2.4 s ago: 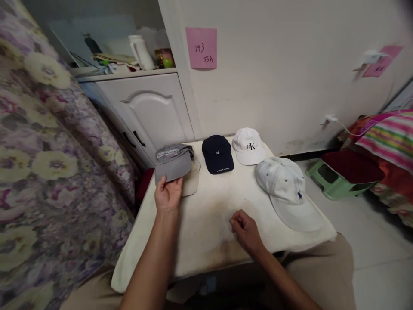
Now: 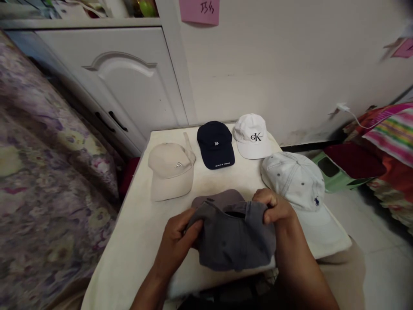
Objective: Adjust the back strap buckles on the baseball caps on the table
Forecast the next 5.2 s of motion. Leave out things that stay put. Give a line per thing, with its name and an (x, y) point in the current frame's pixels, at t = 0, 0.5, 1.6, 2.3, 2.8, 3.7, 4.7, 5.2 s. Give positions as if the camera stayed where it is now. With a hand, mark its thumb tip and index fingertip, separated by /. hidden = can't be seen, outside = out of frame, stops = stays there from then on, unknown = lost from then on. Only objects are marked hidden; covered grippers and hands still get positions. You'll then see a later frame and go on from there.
gray baseball cap: (233, 232) (227, 217) (217, 210) (211, 198) (195, 200) (188, 200) stops
left hand: (203, 223)/(206, 228) (204, 207)/(210, 203) (196, 197)/(205, 188) (207, 171)/(206, 176) (188, 164)/(190, 169) (190, 167)/(191, 173) (194, 171)/(194, 165) (190, 168)/(190, 162)
right hand: (263, 221)/(261, 219) (240, 200)/(235, 199) (230, 188)/(227, 180) (228, 171)/(226, 174) (208, 142)/(203, 152) (192, 174)/(196, 168) (193, 165)/(203, 169) (197, 157)/(196, 168)

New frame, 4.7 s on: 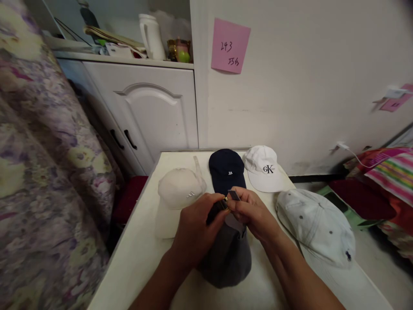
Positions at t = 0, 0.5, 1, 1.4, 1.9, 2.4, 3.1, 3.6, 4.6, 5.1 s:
left hand: (226, 209)/(225, 201) (223, 206)/(224, 199) (222, 205)/(220, 199) (225, 208)/(224, 200) (227, 210)/(227, 203) (227, 208)/(227, 202) (228, 209)/(229, 207) (222, 200)/(223, 214) (214, 195)/(213, 205) (214, 196)/(209, 205)
right hand: (226, 202)/(235, 207) (231, 194)/(227, 205) (230, 194)/(230, 197) (231, 191)/(232, 193) (229, 196)/(229, 199) (227, 193)/(229, 197) (228, 200)/(229, 195) (223, 199)/(226, 197) (219, 211)/(217, 202) (216, 213)/(220, 205)

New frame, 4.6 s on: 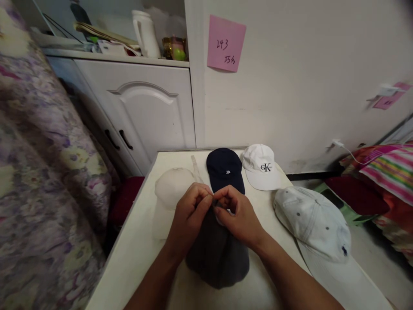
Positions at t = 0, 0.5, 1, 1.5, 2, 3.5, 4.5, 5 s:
left hand: (211, 195)/(211, 204) (211, 196)/(207, 204) (210, 199)/(204, 207) (209, 199)/(203, 209) (201, 195)/(198, 204) (208, 207)/(196, 213) (215, 210)/(208, 217) (214, 211)/(210, 216)
right hand: (216, 210)/(215, 202) (214, 212)/(217, 204) (212, 215)/(214, 205) (212, 211)/(213, 206) (217, 210)/(216, 205) (222, 209)/(221, 207) (216, 213)/(216, 209) (218, 215)/(220, 212)

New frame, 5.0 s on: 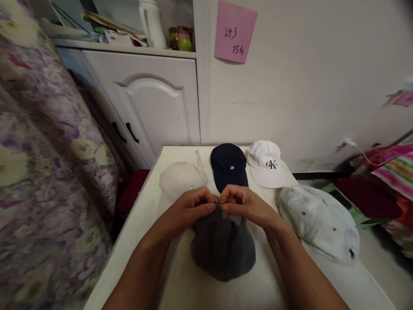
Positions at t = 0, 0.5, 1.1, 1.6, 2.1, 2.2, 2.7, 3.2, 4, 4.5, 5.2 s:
left hand: (217, 205)/(212, 210) (221, 213)/(219, 206) (214, 208)/(220, 208) (221, 205)/(221, 205) (223, 205)/(223, 206) (223, 205)/(224, 206) (222, 204)/(215, 203) (224, 205)/(215, 205) (226, 210)/(218, 207) (226, 213)/(221, 211) (227, 215)/(221, 210)
right hand: (220, 209)/(223, 206) (220, 200)/(224, 202) (222, 194)/(224, 198) (220, 196)/(223, 197) (224, 192)/(227, 193) (225, 192)/(227, 193) (225, 191)/(229, 198) (223, 196)/(230, 199) (226, 202)/(230, 206) (228, 209)/(233, 211) (225, 206)/(232, 208)

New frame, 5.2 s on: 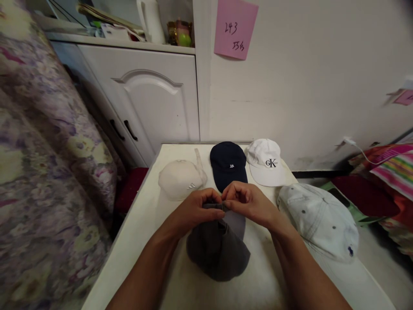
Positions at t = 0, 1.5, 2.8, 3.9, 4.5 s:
left hand: (227, 214)/(220, 208) (220, 201)/(215, 202) (214, 193)/(213, 205) (214, 200)/(207, 204) (217, 194)/(216, 204)
right hand: (224, 204)/(232, 206) (219, 214)/(218, 197) (218, 204)/(216, 190) (218, 204)/(220, 192) (219, 205)/(219, 194)

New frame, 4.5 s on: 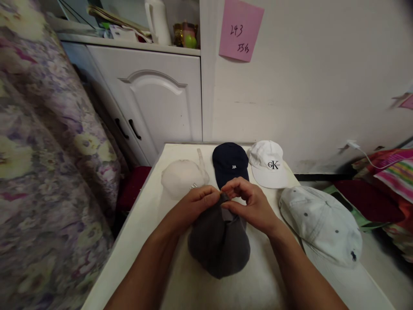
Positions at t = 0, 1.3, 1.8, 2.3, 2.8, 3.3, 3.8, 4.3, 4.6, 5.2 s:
gray baseball cap: (219, 239) (230, 232) (227, 236) stops
left hand: (220, 194)/(219, 204) (218, 192)/(215, 208) (220, 196)/(218, 200) (223, 205)/(217, 198) (218, 206)/(224, 203) (222, 198)/(220, 211) (224, 204)/(221, 209) (224, 207)/(222, 212) (226, 207)/(222, 212) (225, 213)/(223, 214)
right hand: (222, 205)/(223, 193) (233, 202)/(235, 205) (223, 212)/(222, 199) (224, 206)/(223, 196) (228, 212)/(227, 202) (228, 214)/(224, 205) (226, 212)/(222, 203) (230, 207)/(229, 202) (231, 204)/(233, 201) (227, 202)/(229, 198)

